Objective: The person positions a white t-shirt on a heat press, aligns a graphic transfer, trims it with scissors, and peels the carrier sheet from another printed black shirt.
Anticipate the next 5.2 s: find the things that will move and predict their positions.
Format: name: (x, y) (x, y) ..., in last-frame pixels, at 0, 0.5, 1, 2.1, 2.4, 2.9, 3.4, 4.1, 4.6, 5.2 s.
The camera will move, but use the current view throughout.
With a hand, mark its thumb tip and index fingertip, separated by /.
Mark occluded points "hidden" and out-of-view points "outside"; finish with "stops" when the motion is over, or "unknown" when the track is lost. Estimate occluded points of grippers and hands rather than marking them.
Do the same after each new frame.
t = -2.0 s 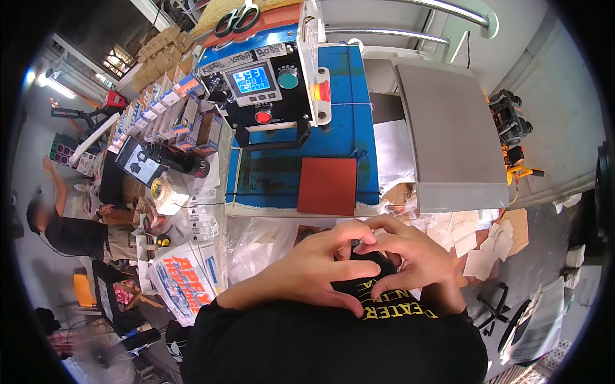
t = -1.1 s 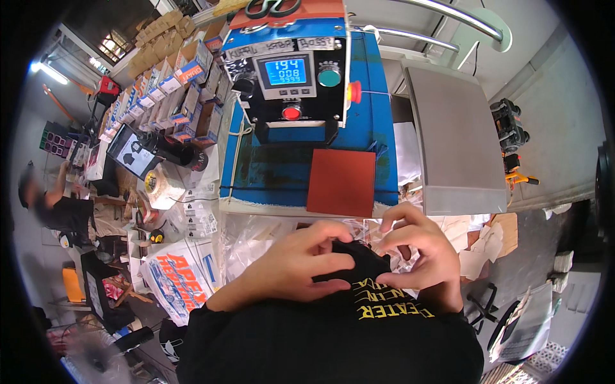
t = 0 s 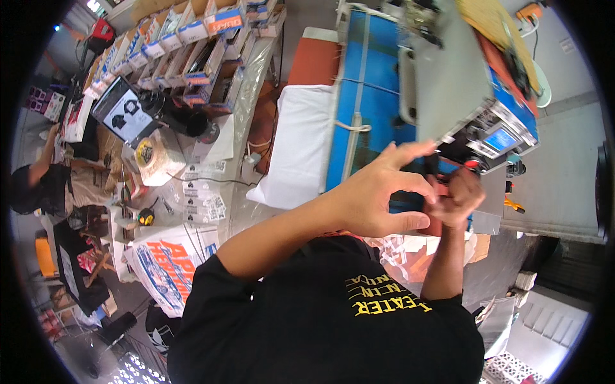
blue heat press head with control box: (423, 110) (482, 142) (501, 160) (514, 152) stops
white t-shirt: (300, 149) (300, 149) (300, 149) (337, 152) (337, 187) (323, 236) (351, 233) (375, 232) (400, 289) (409, 205)
left hand: (418, 225)/(426, 204) (331, 82)/(326, 78) (362, 68)/(364, 61) (309, 261)/(309, 253) (314, 270)/(314, 259) (356, 298)/(356, 285) (377, 305)/(369, 296) (364, 282)/(367, 275) outside (383, 262)/(386, 255)
right hand: (430, 176)/(445, 185) (502, 180)/(506, 181) (519, 191)/(523, 195) (352, 234)/(361, 225) (354, 262)/(346, 248) (393, 272)/(388, 256) (359, 301)/(363, 291) (445, 278)/(439, 282) (427, 245)/(433, 229) (465, 162)/(477, 135)

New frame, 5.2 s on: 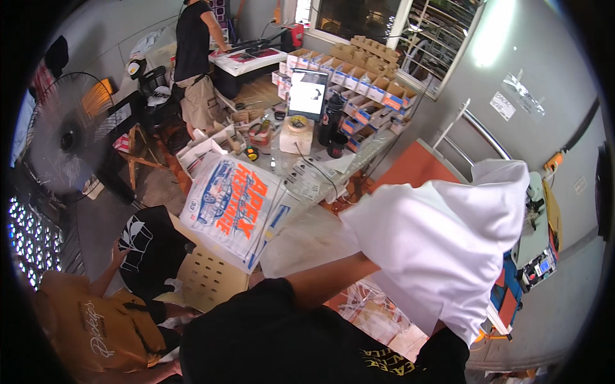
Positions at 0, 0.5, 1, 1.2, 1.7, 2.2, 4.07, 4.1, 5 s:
white t-shirt: (447, 240) (386, 250) (377, 245) (349, 297) (441, 261) (431, 299) (460, 298) (462, 307) (426, 332)
left hand: (405, 297)/(407, 296) (408, 281)/(409, 279) (382, 255)/(380, 255) (312, 214)/(315, 219) (313, 77)/(308, 71) (382, 204)/(387, 198) (490, 218)/(493, 219) (500, 230)/(501, 232) (446, 242)/(446, 242)
right hand: (485, 193)/(492, 186) (428, 179)/(435, 167) (388, 206)/(393, 192) (381, 278)/(382, 264) (512, 344)/(511, 340) (467, 357)/(467, 352) outside outside outside

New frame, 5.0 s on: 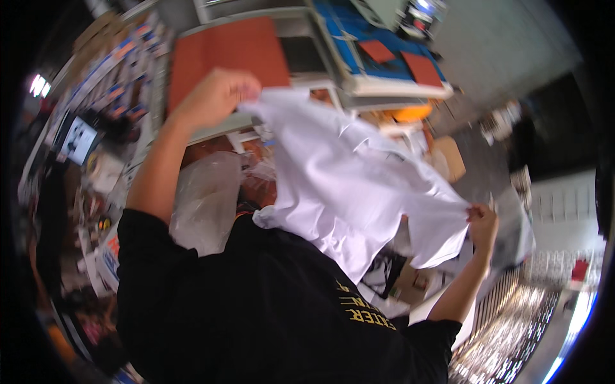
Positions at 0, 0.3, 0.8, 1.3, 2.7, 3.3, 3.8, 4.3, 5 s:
white t-shirt: (346, 182) (228, 154) (192, 32) (233, 81) (231, 77) (244, 122) (227, 80) (242, 88) (234, 82)
small red silicone pad: (377, 51) (377, 51) (377, 51) (377, 51) (377, 51) (377, 51) (377, 51) (375, 47) (394, 69)
left hand: (251, 95)/(252, 94) (131, 150)/(132, 146) (122, 27)/(122, 29) (166, 45)/(164, 50) (169, 154)/(170, 157) (183, 235)/(189, 234) (220, 55)/(220, 45) (223, 57)/(222, 46) (228, 55)/(224, 46)
right hand: (471, 209)/(470, 204) (375, 151)/(374, 146) outside (298, 15)/(299, 20) (315, 101)/(313, 105) (337, 157)/(332, 160) (271, 92)/(273, 81) (368, 52)/(372, 50) (392, 64)/(407, 59)

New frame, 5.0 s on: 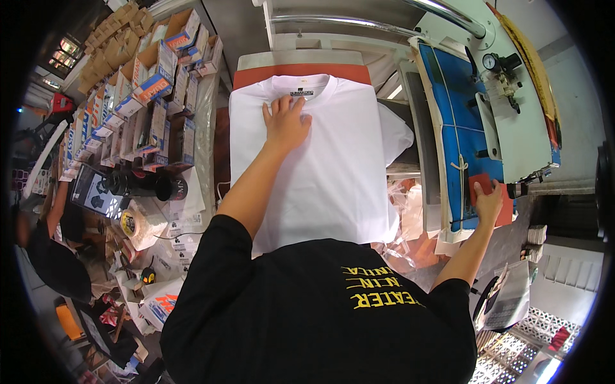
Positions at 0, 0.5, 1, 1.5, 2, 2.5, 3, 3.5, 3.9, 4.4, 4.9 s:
white t-shirt: (312, 163) (306, 175) (305, 163) stops
small red silicone pad: (480, 186) (313, 152) (299, 73) hidden hidden hidden hidden hidden hidden hidden hidden
left hand: (305, 119)/(300, 101) (301, 154)/(305, 142) (289, 67)/(295, 65) (287, 90)/(285, 84) (293, 111)/(289, 107) (295, 108)/(299, 103) (295, 106)/(299, 101) (296, 107)/(300, 101) (295, 107)/(299, 102) (295, 100)/(298, 93) (298, 96)/(307, 87)
right hand: (481, 185)/(495, 180) (325, 150)/(328, 147) (314, 93)/(314, 89) (315, 89)/(313, 83) (315, 107)/(316, 102) (309, 98)/(317, 95) (311, 99)/(321, 90) (309, 100)/(319, 91) (304, 98)/(318, 87) (319, 109)/(314, 100) (316, 116)/(308, 104)

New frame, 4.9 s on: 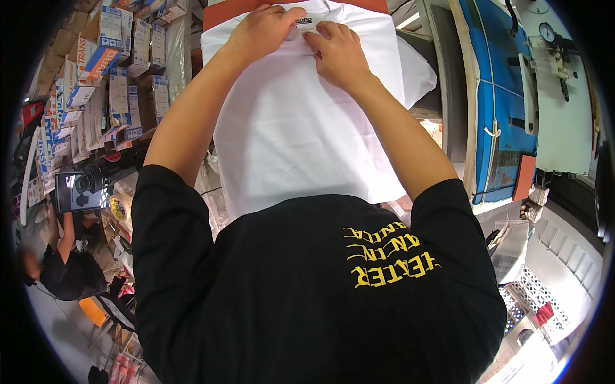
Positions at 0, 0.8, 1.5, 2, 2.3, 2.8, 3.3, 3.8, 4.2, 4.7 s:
white t-shirt: (307, 110) (307, 112) (307, 103) (310, 114) (334, 107) (313, 105) (309, 110) (307, 106) (306, 110) (303, 110)
small red silicone pad: hidden hidden hidden hidden outside (504, 172) (505, 163) stops
left hand: (293, 25)/(304, 14) (288, 35)/(288, 34) (269, 7)/(263, 6) (274, 47)/(277, 43) (265, 11)/(263, 2) (233, 21)/(232, 6) (202, 52)/(203, 53) (283, 38)/(286, 31) (281, 39)/(283, 34) (282, 30)/(283, 29)
right hand: (318, 49)/(307, 35) (306, 28)/(313, 22) (339, 13)/(345, 3) (306, 32)/(308, 20) outside (488, 130)/(491, 128) (388, 28)/(390, 25) (308, 57)/(302, 37) stops

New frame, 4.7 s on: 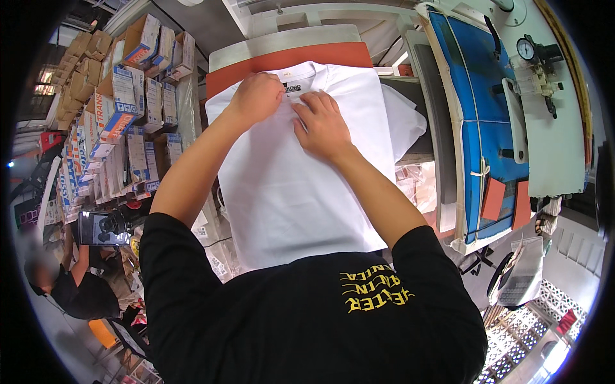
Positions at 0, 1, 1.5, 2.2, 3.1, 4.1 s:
white t-shirt: (303, 168) (309, 160) (298, 141) (303, 138) (307, 144) (306, 148)
left hand: (277, 95)/(278, 94) (198, 92)/(199, 88) (194, 77)/(190, 79) (275, 66)/(276, 57) (275, 59)/(274, 49) (221, 233)/(224, 232)
right hand: (299, 121)/(297, 106) (384, 72)/(391, 70) (385, 40)/(389, 41) (299, 66)/(301, 52) (299, 52)/(307, 42) (418, 198)/(412, 195)

